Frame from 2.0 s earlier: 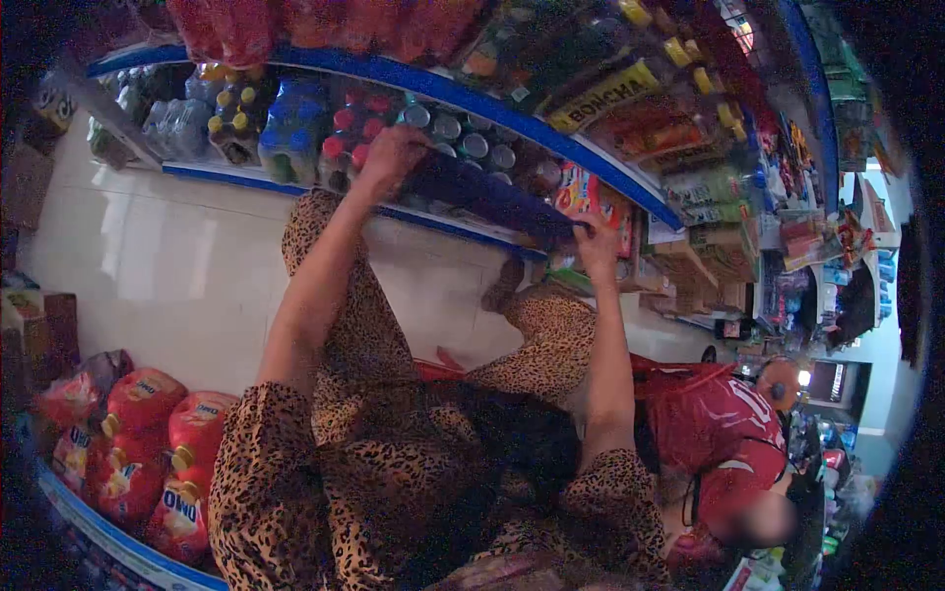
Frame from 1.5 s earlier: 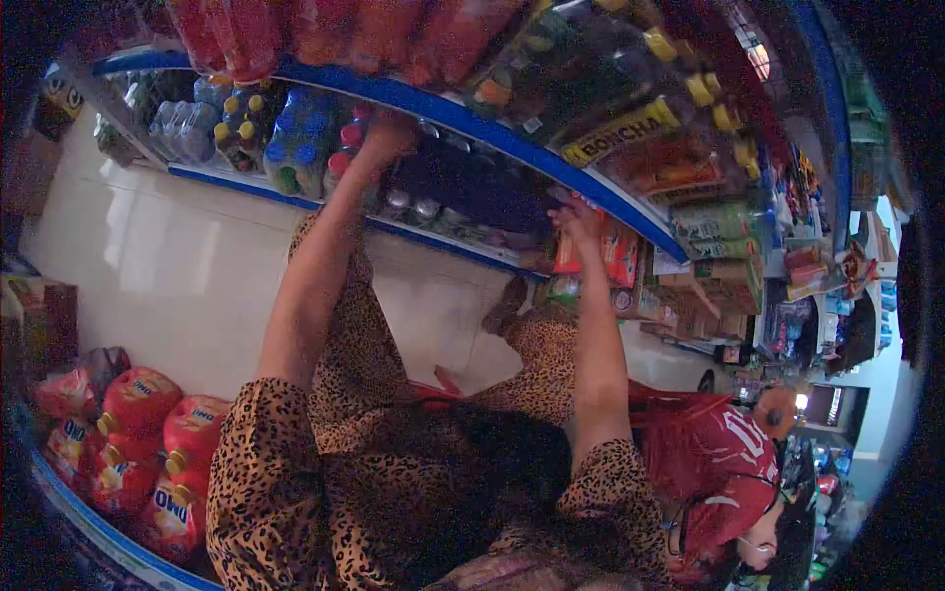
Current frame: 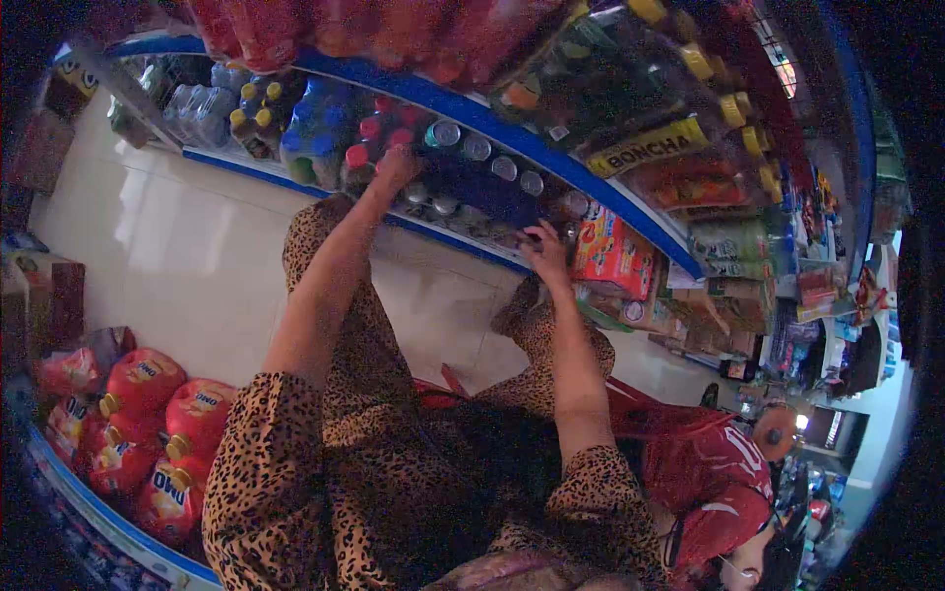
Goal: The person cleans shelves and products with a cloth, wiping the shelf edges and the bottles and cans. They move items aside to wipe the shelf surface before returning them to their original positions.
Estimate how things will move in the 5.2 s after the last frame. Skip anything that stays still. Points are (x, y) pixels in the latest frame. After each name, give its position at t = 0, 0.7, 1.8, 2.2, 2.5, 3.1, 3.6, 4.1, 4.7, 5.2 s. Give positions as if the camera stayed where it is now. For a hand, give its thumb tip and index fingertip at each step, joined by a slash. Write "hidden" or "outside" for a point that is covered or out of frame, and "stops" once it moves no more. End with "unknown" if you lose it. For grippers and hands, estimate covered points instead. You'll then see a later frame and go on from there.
left hand: (427, 158)/(421, 134) (433, 153)/(425, 122) (427, 151)/(420, 124) (422, 152)/(418, 129) (420, 158)/(423, 131) (423, 151)/(420, 128) (419, 158)/(417, 132) (427, 159)/(428, 130) (416, 158)/(418, 134) (403, 167)/(415, 145)
right hand: (523, 249)/(528, 230) (506, 242)/(513, 213) (613, 331)/(339, 367) (480, 484)/(241, 507) outside/(248, 539) (458, 480)/(451, 400) (390, 576)/(332, 488) (541, 447)/(522, 424) (572, 332)/(575, 319) (582, 358)/(590, 342)

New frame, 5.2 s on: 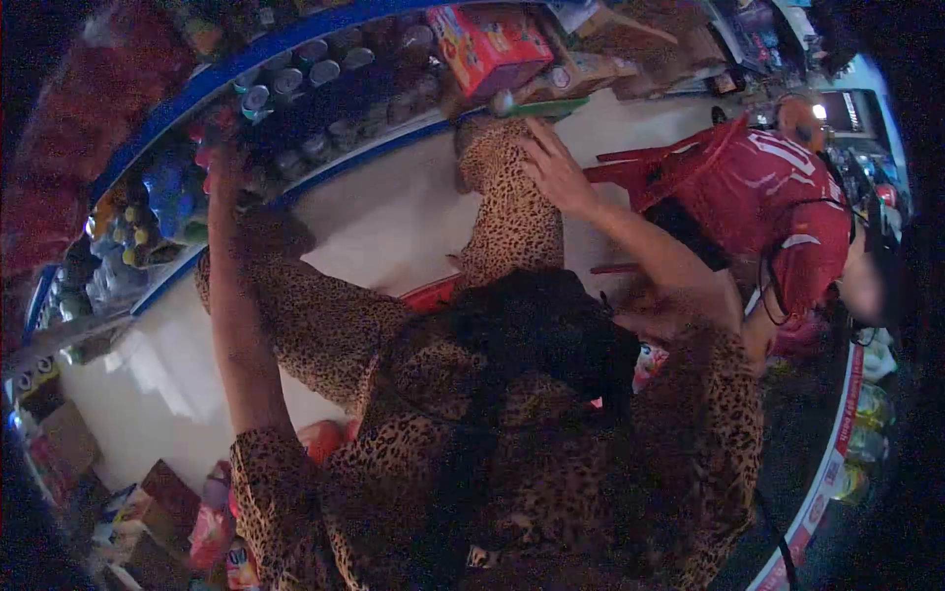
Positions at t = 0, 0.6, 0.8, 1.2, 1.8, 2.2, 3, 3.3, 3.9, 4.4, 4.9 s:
dark blue cloth: (317, 108) (321, 110) (320, 108) (313, 110) (325, 109) (324, 111) (323, 110) (321, 110) (324, 108) (317, 106) (316, 133)
left hand: (247, 160)/(239, 137) (247, 141)/(238, 119) (247, 146)/(240, 125) (254, 141)/(246, 123) (252, 136)/(243, 120) (253, 142)/(245, 128) (254, 137)/(249, 126) (253, 138)/(250, 127) (250, 137)/(247, 127) (251, 133)/(248, 110) (262, 135)/(267, 117)
right hand: (528, 163)/(520, 142) (456, 322)/(445, 324) (501, 312)/(492, 322) (560, 309)/(549, 322) (516, 386)/(480, 365) unknown

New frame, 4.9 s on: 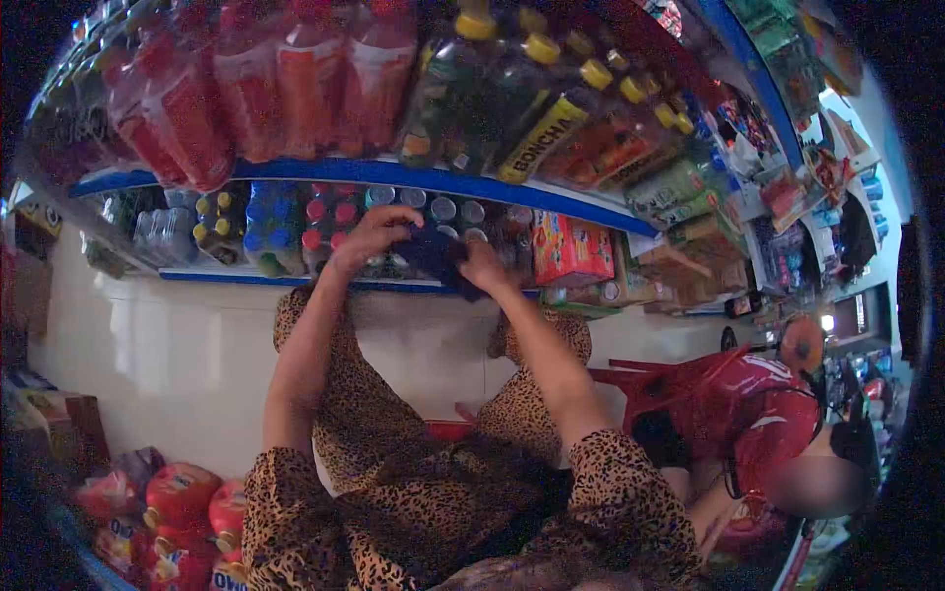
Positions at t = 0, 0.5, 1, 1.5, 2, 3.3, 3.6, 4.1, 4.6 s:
dark blue cloth: (436, 257) (463, 236) (474, 202) (478, 192) (449, 147) (469, 108) (460, 119) (457, 139) (454, 142)
left hand: (408, 237)/(417, 226) (403, 227)/(410, 204) (401, 209)/(403, 197) (403, 195)/(415, 181) (344, 139)/(350, 119) (432, 175)/(436, 113) (432, 174)/(436, 122) (434, 172)/(427, 135) (434, 173)/(426, 128)
right hand: (457, 263)/(457, 242) (525, 257)/(526, 241) (553, 210)/(557, 188) (544, 208)/(554, 183) (545, 179)/(557, 150) (543, 184)/(556, 146) (527, 201)/(531, 168) (509, 233)/(510, 201) (510, 233)/(520, 200)

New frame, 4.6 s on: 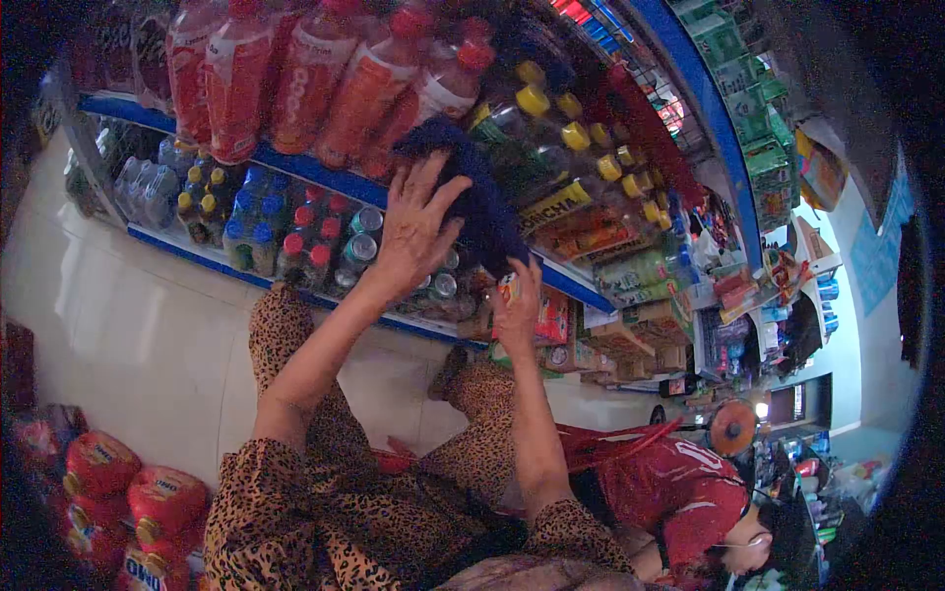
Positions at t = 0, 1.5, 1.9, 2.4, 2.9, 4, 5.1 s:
left hand: (455, 220)/(465, 178) (467, 229)/(497, 188) (466, 230)/(492, 183) (465, 231)/(487, 188) (467, 229)/(488, 184) (466, 227)/(490, 186) (461, 224)/(483, 183)
right hand: (496, 290)/(514, 262) (527, 270)/(534, 248) (596, 380)/(625, 344) (555, 524)/(544, 515) (588, 549)/(569, 544) (599, 495)/(595, 532) (517, 270)/(526, 252)

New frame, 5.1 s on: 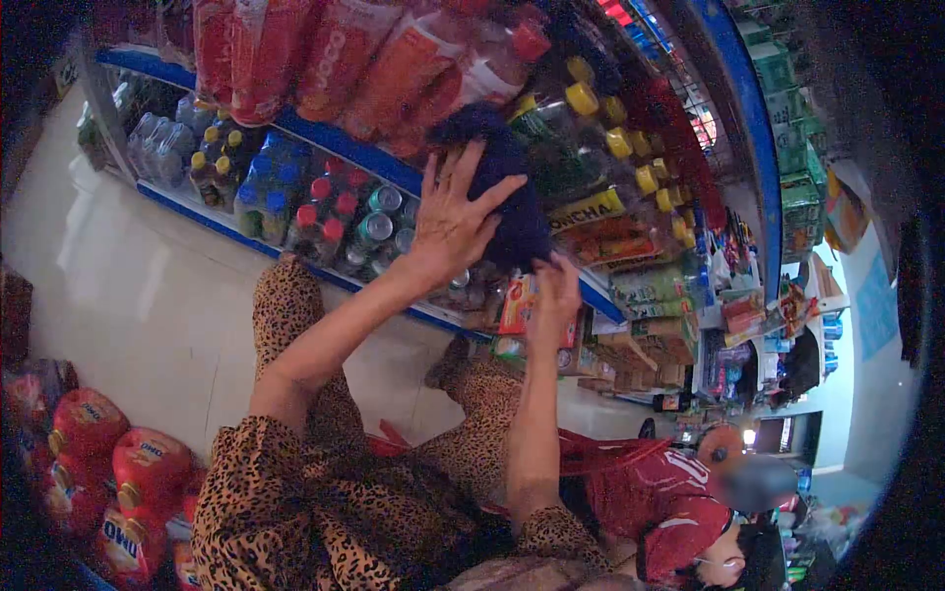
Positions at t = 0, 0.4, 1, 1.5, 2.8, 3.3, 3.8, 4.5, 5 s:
dark blue cloth: (502, 180) (555, 156) (528, 180) (496, 206) (426, 192) (424, 219) (497, 243) (512, 240) (512, 243)
left hand: (490, 218)/(520, 178) (500, 217)/(527, 151) (488, 217)/(516, 174) (459, 205)/(465, 186) (348, 129)/(348, 115) (365, 156)/(365, 147) (441, 192)/(438, 184) (451, 208)/(467, 188) (451, 203)/(458, 190)
right hand: (540, 272)/(551, 254) (619, 233)/(648, 208) (560, 250)/(580, 223) (525, 269)/(538, 244) (490, 253)/(497, 230) (466, 286)/(466, 267) (563, 281)/(569, 269) (535, 284)/(553, 264) (536, 293)/(545, 274)

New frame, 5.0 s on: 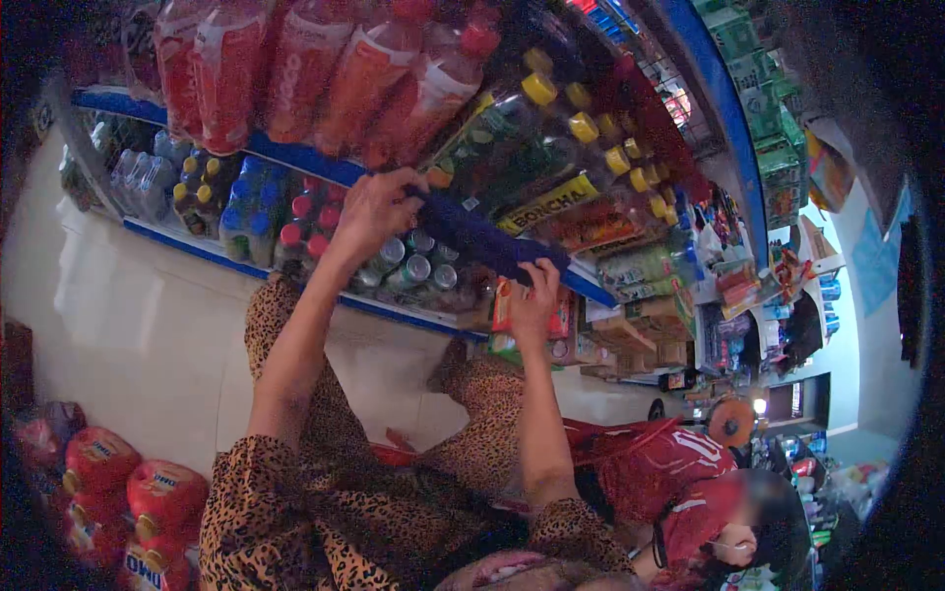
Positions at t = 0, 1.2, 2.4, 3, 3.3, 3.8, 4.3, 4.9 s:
dark blue cloth: (484, 238) (542, 143) (535, 144) (493, 176) (483, 197) (483, 249) (546, 236) (546, 145)
left hand: (416, 205)/(422, 191) (466, 224)/(493, 153) (467, 215)/(492, 154) (455, 201)/(471, 163) (437, 189)/(467, 151) (411, 201)/(418, 179) (423, 181)/(424, 160) (445, 187)/(453, 151)
right hand: (517, 285)/(524, 266) (609, 183)/(637, 155) (571, 186)/(625, 161) (523, 254)/(544, 229) (514, 265)/(539, 237) (538, 289)/(549, 266) (651, 274)/(651, 261) (627, 144)/(635, 124)

